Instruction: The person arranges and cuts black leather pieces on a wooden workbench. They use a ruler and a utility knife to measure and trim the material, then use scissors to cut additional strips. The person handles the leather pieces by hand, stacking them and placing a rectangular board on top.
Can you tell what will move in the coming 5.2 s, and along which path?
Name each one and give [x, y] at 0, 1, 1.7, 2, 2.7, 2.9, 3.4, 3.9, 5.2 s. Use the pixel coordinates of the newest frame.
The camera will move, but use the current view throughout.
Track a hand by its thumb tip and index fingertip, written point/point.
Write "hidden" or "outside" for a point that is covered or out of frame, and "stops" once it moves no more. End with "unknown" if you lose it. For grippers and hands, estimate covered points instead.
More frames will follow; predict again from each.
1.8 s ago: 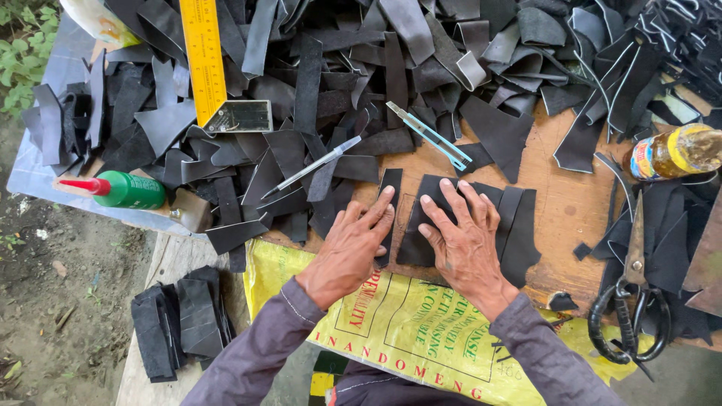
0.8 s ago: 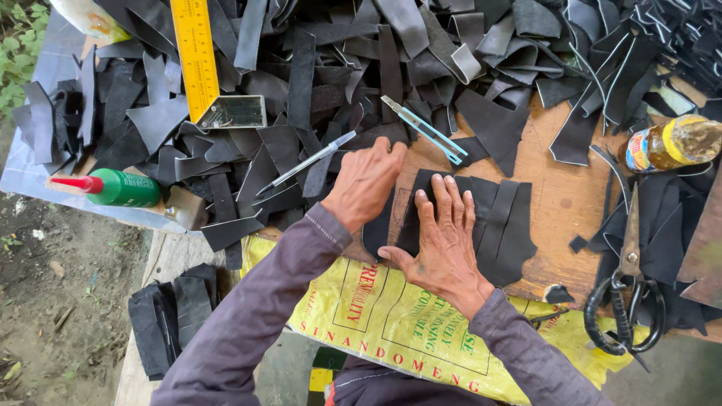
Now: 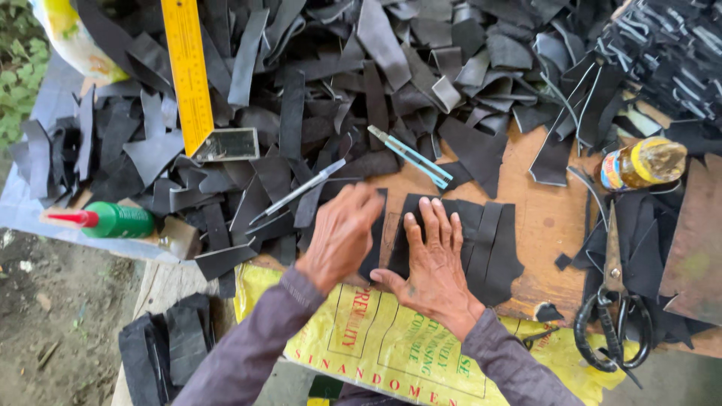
brown rectangular board: [697, 242] [697, 242] [697, 242] [697, 242] [697, 242] [697, 242] [697, 242] outside outside
short black leather strip: [308, 206] hidden [402, 283] [416, 273] [424, 291] [427, 295] [403, 273] [397, 267] [371, 252]
left hand: [365, 220]/[378, 207] [314, 211]/[299, 197] [401, 289]/[401, 284] [407, 294]/[406, 284] [413, 316]/[420, 305] [421, 335]/[423, 322] [395, 303]/[398, 294] [393, 298]/[393, 291] [375, 284]/[375, 276]
right hand: [375, 274]/[412, 215] [375, 276]/[400, 217] [429, 248]/[421, 241] [421, 276]/[425, 245] [433, 303]/[445, 275] [440, 320]/[446, 267] [647, 349]/[668, 334] [704, 311]/outside [688, 325]/[695, 317]

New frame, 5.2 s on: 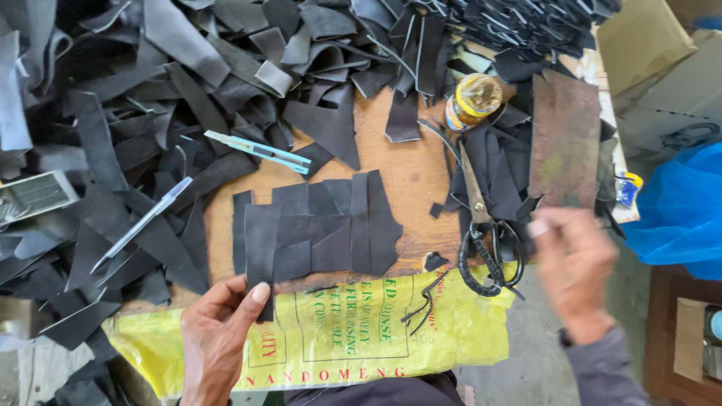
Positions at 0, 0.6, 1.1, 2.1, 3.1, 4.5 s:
short black leather strip: [261, 254] [233, 255] [272, 255] [350, 190] [281, 228] [235, 243]
left hand: [263, 287]/[265, 278] [240, 292]/[246, 284] [271, 289]/[277, 281] [348, 211]/[355, 211] [274, 260]/[284, 265] [231, 273]/[248, 275]
right hand: [539, 225]/[542, 216] [439, 235]/[436, 202] [361, 246]/[353, 216] [388, 254]/[386, 206] [369, 232]/[364, 217] [265, 232]/[257, 209]

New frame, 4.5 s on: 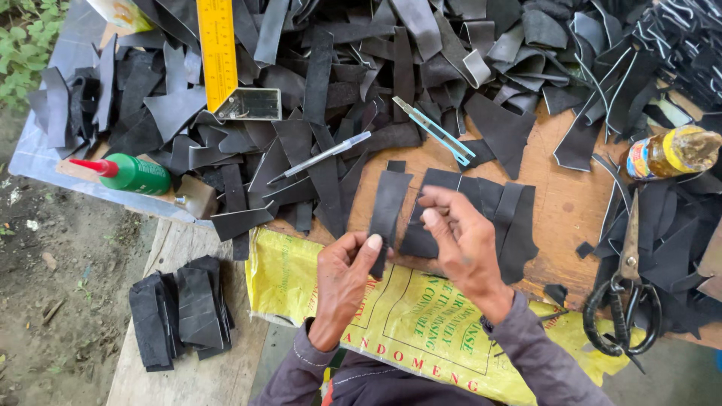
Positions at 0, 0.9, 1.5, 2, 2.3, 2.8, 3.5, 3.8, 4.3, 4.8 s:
ballpoint pen: [320, 157] [320, 157] [320, 157] [320, 157] [320, 157] [320, 157] [311, 235] [308, 234] [329, 197] [302, 174]
short black leather strip: [387, 217] [423, 243] [384, 289] [254, 195] [292, 161] [281, 120] [207, 124] [164, 238] hidden hidden
tapered black leather piece: [327, 189] [327, 189] [327, 189] [327, 189] [326, 191] [394, 225] [338, 226] [327, 228] [352, 193] [324, 169]
black leather offcut strip: hidden hidden hidden hidden hidden hidden [287, 195] [287, 195] [286, 201] outside
left hand: [376, 241]/[385, 248] [411, 299]/[408, 293] [383, 335]/[380, 327] [263, 234]/[271, 228] [289, 186]/[297, 184] [274, 167]/[271, 158] [222, 180]/[205, 166] [235, 257]/[200, 246] [256, 250]/[259, 215] [165, 231]/[95, 214]
right hand: [424, 217]/[425, 195] [426, 215]/[425, 213] [366, 277]/[369, 281] [320, 228]/[336, 192] [325, 226]/[345, 185] [393, 248]/[391, 252] [346, 254]/[355, 239] [334, 252]/[342, 242] [345, 224]/[362, 219] [318, 191]/[336, 180]

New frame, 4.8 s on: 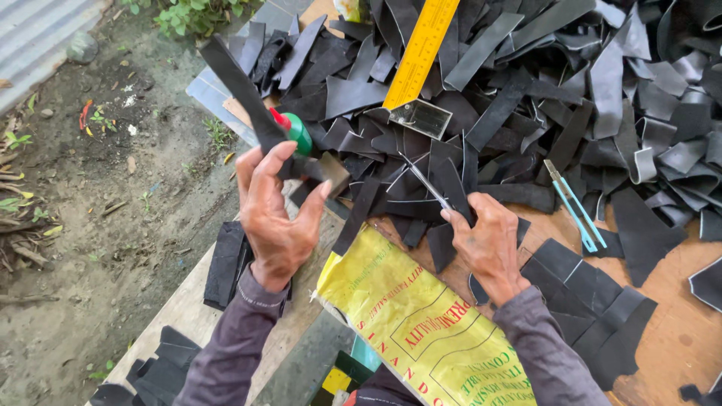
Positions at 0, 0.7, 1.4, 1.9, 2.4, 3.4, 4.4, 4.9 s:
ballpoint pen: [429, 187] [426, 186] [517, 159] [551, 167] [571, 181] [595, 200] [555, 198] [542, 197]
tapered black leather piece: [452, 192] [457, 194] [538, 178] [567, 187] [588, 203] [622, 219] [592, 217] [584, 215]
narrow black leather strip: [357, 217] [356, 218] [332, 96] [352, 98] [368, 100] stops
flared dark leather strip: hidden hidden hidden outside [475, 74] stops
left hand: [327, 186]/[293, 149] [349, 246]/[332, 229] [340, 131]/[331, 149] [417, 60]/[428, 45] [561, 92]/[578, 78] outside [590, 79]/[573, 57] [603, 39]/[592, 31]
right hand: [446, 210]/[468, 208] [449, 215]/[471, 212] [515, 198]/[518, 208] [536, 205]/[533, 214] [553, 217]/[546, 228] [585, 239]/[577, 248] [557, 237]/[553, 247] [549, 236]/[546, 248]

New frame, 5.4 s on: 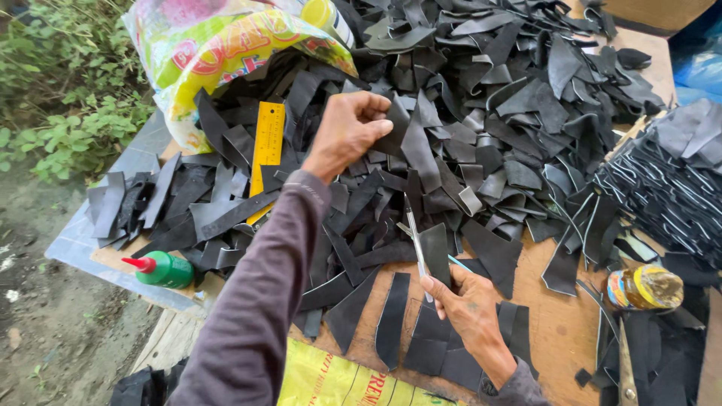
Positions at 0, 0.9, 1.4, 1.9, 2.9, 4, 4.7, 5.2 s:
ballpoint pen: [416, 246] [402, 209] [402, 224] stops
long black leather strip: [389, 124] [359, 252] [386, 320] [386, 307] [414, 290] [427, 299] stops
left hand: [386, 127]/[387, 109] [346, 255]/[366, 222] [379, 284]/[378, 251] [383, 285]/[387, 256] [408, 295]/[429, 237] [424, 299]/[445, 254] [433, 274]/[442, 255] [432, 277]/[441, 256]
right hand: [423, 278]/[428, 288] [384, 282]/[387, 239] [391, 319]/[377, 301] [386, 386]/[382, 382] [419, 375]/[414, 380] [414, 361]/[421, 330] [417, 362]/[422, 336] [415, 375]/[418, 339]

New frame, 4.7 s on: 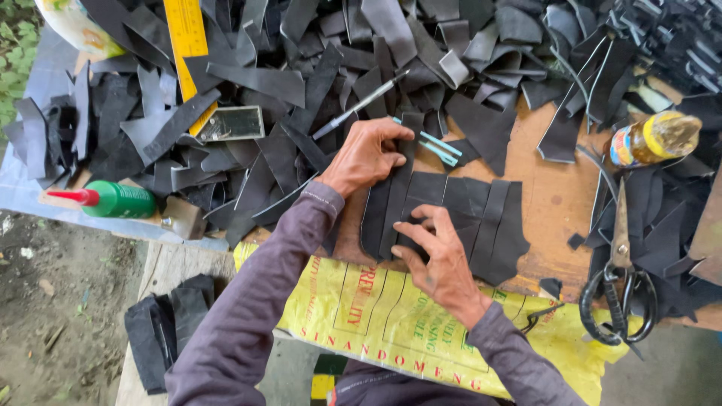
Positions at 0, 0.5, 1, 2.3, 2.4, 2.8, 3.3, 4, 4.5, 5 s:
long black leather strip: [399, 186] [399, 183] [398, 184] [397, 184] [398, 185] [398, 185] [401, 186] [395, 188] [397, 192] [412, 194]
left hand: [403, 157]/[410, 132] [403, 161]/[410, 134] [403, 160]/[412, 133] [400, 159]/[410, 134] [401, 159]/[410, 134] [400, 158]/[411, 133] [401, 157]/[408, 140] [404, 170]/[399, 131] [403, 174]/[399, 164] [419, 183]/[421, 165]
right hand: [396, 251]/[397, 225] [395, 264]/[393, 228] [393, 264]/[385, 233] [392, 263]/[387, 255] [391, 263]/[388, 257] [391, 263]/[392, 258] [393, 265]/[392, 257] [394, 264]/[392, 256] [395, 267]/[392, 256] [487, 286]/[489, 266]

